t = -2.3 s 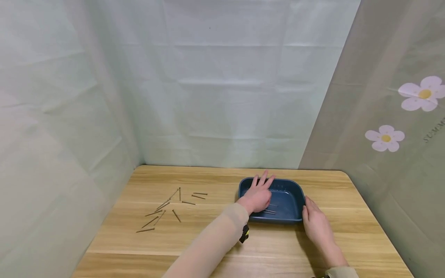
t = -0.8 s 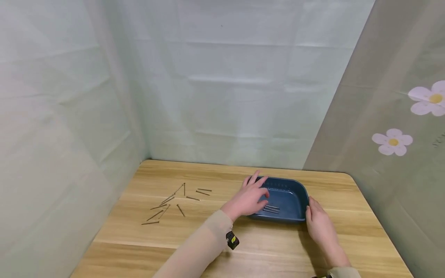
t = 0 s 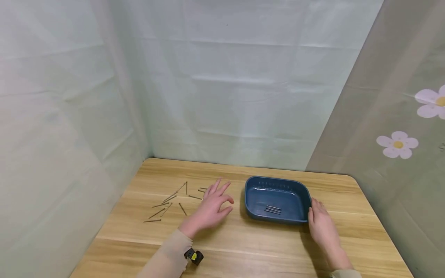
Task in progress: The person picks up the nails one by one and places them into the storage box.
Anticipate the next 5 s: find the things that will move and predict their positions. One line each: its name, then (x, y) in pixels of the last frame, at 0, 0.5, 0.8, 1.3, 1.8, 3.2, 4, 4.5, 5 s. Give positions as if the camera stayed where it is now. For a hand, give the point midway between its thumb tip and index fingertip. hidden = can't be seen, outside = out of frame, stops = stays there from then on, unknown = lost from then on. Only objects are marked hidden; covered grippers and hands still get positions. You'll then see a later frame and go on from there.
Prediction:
thin metal nail: (152, 221) (152, 221) (152, 221) (152, 221) (152, 221) (153, 222) (153, 221) (164, 215) (185, 207)
left hand: (224, 207) (176, 217) (153, 221) (132, 224) (138, 222) (140, 225) (138, 225) (149, 220) (170, 211)

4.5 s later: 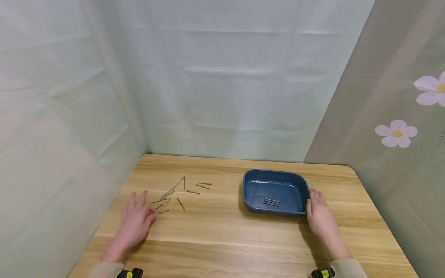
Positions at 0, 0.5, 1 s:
thin metal nail: (162, 212) (183, 204) (208, 202)
left hand: (147, 217) (168, 208) (194, 205)

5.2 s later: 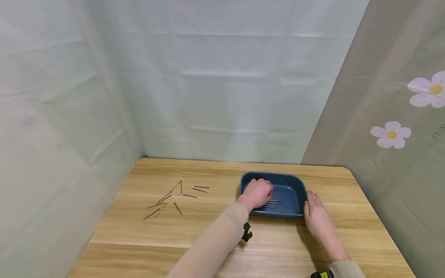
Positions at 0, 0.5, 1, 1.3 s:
left hand: (262, 197) (263, 197) (252, 194) (237, 195)

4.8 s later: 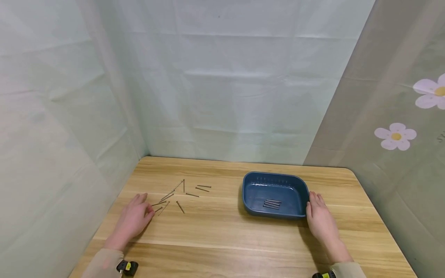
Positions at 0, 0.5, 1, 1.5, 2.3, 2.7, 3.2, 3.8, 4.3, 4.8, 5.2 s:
thin metal nail: (156, 211) (155, 211) (155, 212) (155, 211) (172, 204) (189, 204) (213, 203) (241, 200) (258, 200) (266, 201) (268, 200)
left hand: (143, 215) (141, 215) (141, 217) (142, 214) (159, 210) (176, 209) (201, 209) (228, 205) (245, 202) (252, 202) (254, 201)

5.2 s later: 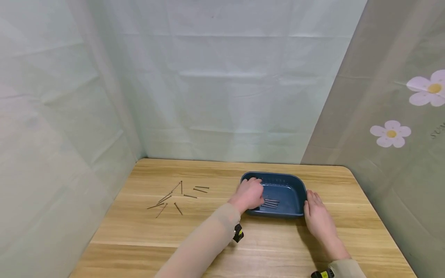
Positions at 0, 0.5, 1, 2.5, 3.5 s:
left hand: (252, 201) (255, 199) (255, 196) (255, 197) (235, 200)

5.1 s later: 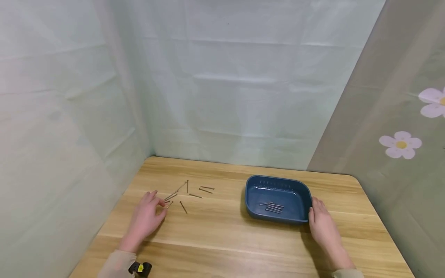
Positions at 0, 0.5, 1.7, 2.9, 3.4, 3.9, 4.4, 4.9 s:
thin metal nail: (169, 206) (169, 206) (169, 208) (169, 208) (170, 209) (169, 209) (177, 209) (193, 203)
left hand: (156, 210) (154, 212) (155, 214) (154, 216) (155, 218) (155, 218) (163, 216) (180, 212)

